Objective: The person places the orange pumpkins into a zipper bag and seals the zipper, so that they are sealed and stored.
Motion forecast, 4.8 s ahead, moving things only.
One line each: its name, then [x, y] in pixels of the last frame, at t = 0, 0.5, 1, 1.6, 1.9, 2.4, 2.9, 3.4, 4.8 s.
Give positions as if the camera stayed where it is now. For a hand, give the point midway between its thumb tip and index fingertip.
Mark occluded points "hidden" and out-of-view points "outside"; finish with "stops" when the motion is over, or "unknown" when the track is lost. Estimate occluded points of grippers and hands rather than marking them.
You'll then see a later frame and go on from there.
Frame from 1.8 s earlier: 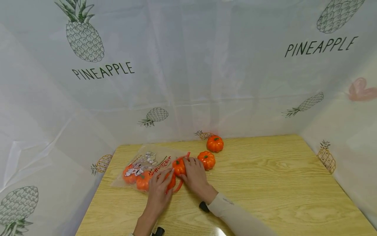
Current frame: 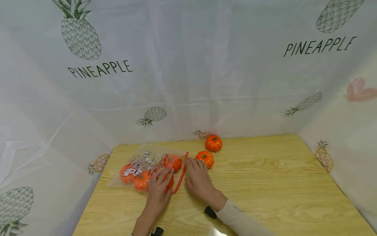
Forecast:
small orange pumpkin: [204, 160] [204, 160] [204, 160] [204, 160] [203, 160] [196, 167] [182, 168] [180, 165] [179, 164]
right hand: [187, 171] [211, 163] [214, 164] [209, 164] [207, 163] [200, 169] [185, 172] [181, 167] [182, 165]

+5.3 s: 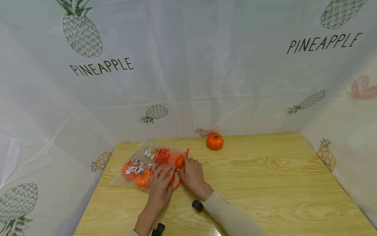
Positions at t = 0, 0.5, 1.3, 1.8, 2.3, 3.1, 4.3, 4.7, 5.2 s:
small orange pumpkin: [178, 161] [174, 160] [169, 158] stops
small orange pumpkin: [215, 141] [215, 141] [215, 141] [215, 142] [213, 142] [212, 143] [188, 168] [184, 167] [182, 165]
right hand: [181, 166] [179, 169] [211, 153] [220, 146] [217, 145] [215, 144] [190, 171] [185, 169] [182, 166]

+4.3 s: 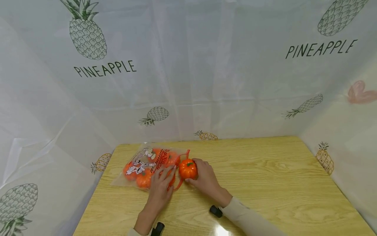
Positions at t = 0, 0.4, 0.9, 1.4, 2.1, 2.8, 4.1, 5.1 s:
small orange pumpkin: [188, 169] [184, 169] [182, 166] [183, 165] [182, 161] [179, 159] stops
left hand: [175, 179] [174, 180] [175, 179] [175, 180] [176, 180] [174, 180] [176, 190] [164, 201]
right hand: [190, 172] [185, 170] [182, 168] [184, 169] [184, 166] [183, 165] [187, 171] [170, 198]

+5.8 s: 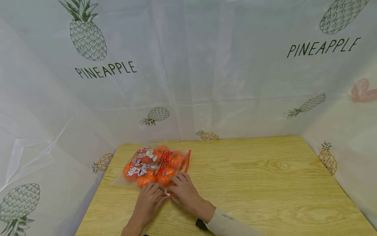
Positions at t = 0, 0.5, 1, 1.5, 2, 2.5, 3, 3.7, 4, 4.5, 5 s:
right hand: [167, 199] [167, 200] [170, 197] [169, 198] [172, 197] [174, 192] [174, 192] [180, 178] [183, 175] [185, 169] [186, 165]

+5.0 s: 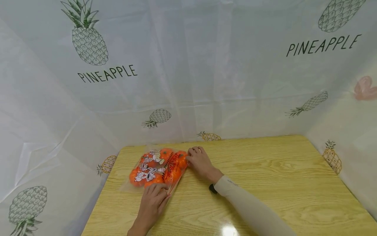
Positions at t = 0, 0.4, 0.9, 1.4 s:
right hand: [188, 166] [190, 162] [193, 156] [194, 152]

